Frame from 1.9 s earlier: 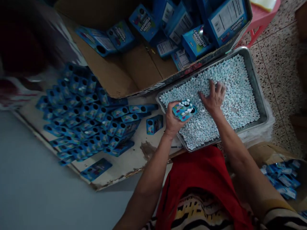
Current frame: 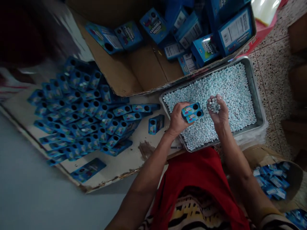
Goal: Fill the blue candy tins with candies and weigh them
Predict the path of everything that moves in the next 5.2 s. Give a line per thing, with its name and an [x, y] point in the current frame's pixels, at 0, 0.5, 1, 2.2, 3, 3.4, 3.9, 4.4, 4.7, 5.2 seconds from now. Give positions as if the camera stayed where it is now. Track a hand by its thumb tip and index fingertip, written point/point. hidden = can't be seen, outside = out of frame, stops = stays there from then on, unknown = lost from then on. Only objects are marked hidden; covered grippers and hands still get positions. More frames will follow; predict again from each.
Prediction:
blue candy tin: [190, 109] [190, 110] [184, 111] [173, 108] [187, 110] [139, 137] [139, 132] stops
blue candy tin: [194, 116] [193, 118] [189, 118] [194, 125] [194, 125] [194, 125] [194, 125] [192, 119] [200, 122] [199, 123]
left hand: [194, 118]/[189, 105] [196, 118]/[190, 104] [194, 123]/[183, 107] [174, 113]/[169, 104] [187, 112]/[186, 106] [139, 147]/[125, 143] [184, 138]/[186, 124] [191, 123]/[197, 108] [201, 124]/[203, 114] [199, 125]/[201, 115]
right hand: [217, 96]/[215, 98] [205, 113]/[192, 111] [194, 99]/[198, 88] [220, 87]/[212, 96] [218, 97]/[219, 99] [225, 101]/[227, 105] [231, 104]/[229, 110] [226, 105]/[226, 112] [224, 108]/[219, 119] [222, 100]/[216, 114]

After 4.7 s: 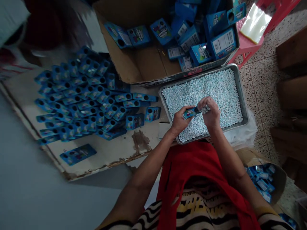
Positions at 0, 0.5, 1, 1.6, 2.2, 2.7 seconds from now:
blue candy tin: [191, 113] [190, 114] [182, 113] [116, 145] [118, 143] [120, 141]
blue candy tin: [200, 54] [200, 54] [200, 54] [189, 34] [206, 88] [201, 93]
blue candy tin: [189, 40] [189, 40] [189, 40] [189, 40] [184, 21] [170, 77]
left hand: [192, 116]/[194, 108] [190, 117]/[192, 108] [182, 117]/[182, 109] [122, 144]/[115, 143] [191, 42]/[191, 29] [175, 82]/[163, 73]
right hand: [208, 96]/[204, 107] [209, 93]/[204, 106] [206, 107]/[210, 107] [183, 44]/[189, 42] [202, 92]/[210, 90] [201, 101]/[211, 96]

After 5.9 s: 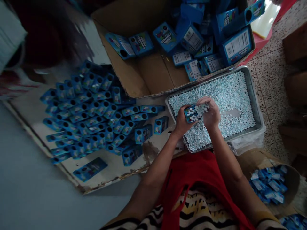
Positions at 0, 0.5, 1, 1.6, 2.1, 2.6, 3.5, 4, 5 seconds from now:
blue candy tin: [193, 117] [185, 112] [203, 107] [197, 118] [194, 118] [188, 120] [189, 115] [186, 119] [188, 117]
blue candy tin: [191, 111] [182, 106] [199, 102] [194, 113] [191, 112] [184, 113] stops
left hand: [199, 121]/[188, 106] [194, 114]/[181, 103] [206, 112]/[194, 102] [196, 123]/[190, 111] [196, 121]/[186, 109] [192, 124]/[182, 112] [196, 118]/[182, 107] [191, 121]/[176, 110] [193, 121]/[183, 110]
right hand: [210, 102]/[199, 107] [229, 95]/[232, 88] [213, 98]/[211, 99] [210, 105]/[202, 112] [207, 118]/[211, 112] [207, 103]/[210, 101] [204, 100]/[205, 95] [205, 100]/[206, 102] [215, 113]/[219, 110]

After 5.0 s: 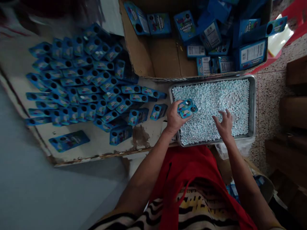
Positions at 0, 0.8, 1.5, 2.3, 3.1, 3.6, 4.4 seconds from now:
blue candy tin: [188, 112] [163, 132] [151, 124] [135, 131] [138, 127] [176, 123] [160, 131]
blue candy tin: [185, 105] [157, 126] [140, 127] [125, 152] [127, 131] stops
left hand: [192, 116]/[185, 103] [168, 135]/[152, 124] [146, 131]/[134, 128] [125, 156]/[117, 154] [149, 131]/[141, 129] [179, 126]/[178, 119] [163, 133]/[159, 129]
right hand: [215, 114]/[218, 112] [208, 112]/[213, 103] [198, 107]/[202, 105] [202, 109]/[204, 109] [193, 110]/[203, 103] [206, 104]/[206, 112] [210, 110]/[211, 112]

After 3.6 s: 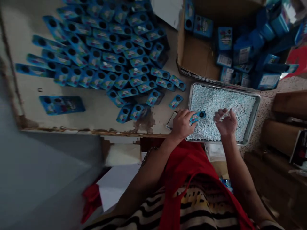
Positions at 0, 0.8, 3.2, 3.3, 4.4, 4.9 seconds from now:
blue candy tin: [197, 117] [180, 121] [159, 118] stops
blue candy tin: hidden hidden [214, 116] [217, 111] [200, 97] [205, 104]
blue candy tin: hidden hidden [221, 117] [220, 116] [200, 105] [208, 112]
left hand: [194, 121]/[195, 114] [178, 123]/[175, 119] [215, 108]/[210, 109] [221, 121]/[213, 111] [204, 107]/[199, 98] [209, 114]/[206, 108]
right hand: [232, 109]/[226, 114] [225, 114]/[225, 116] [213, 122]/[220, 118] [213, 119]/[218, 117] [220, 129]/[226, 126] [221, 119]/[222, 114]

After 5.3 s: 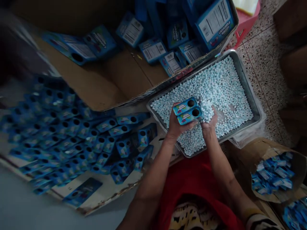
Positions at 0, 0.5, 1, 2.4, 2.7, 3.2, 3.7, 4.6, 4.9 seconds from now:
blue candy tin: [185, 106] [185, 113] [186, 116] [190, 114] [188, 114] [193, 117] [180, 115] [181, 119] [180, 123]
blue candy tin: [189, 116] [188, 121] [190, 123] [191, 123] [189, 122] [194, 124] [183, 121] [185, 128] [185, 131]
left hand: [197, 123]/[187, 108] [193, 124]/[185, 109] [192, 127]/[186, 112] [193, 126]/[188, 110] [195, 124]/[187, 109] [191, 123]/[189, 113] [185, 122]/[176, 111] [192, 131]/[177, 117] [188, 130]/[176, 120]

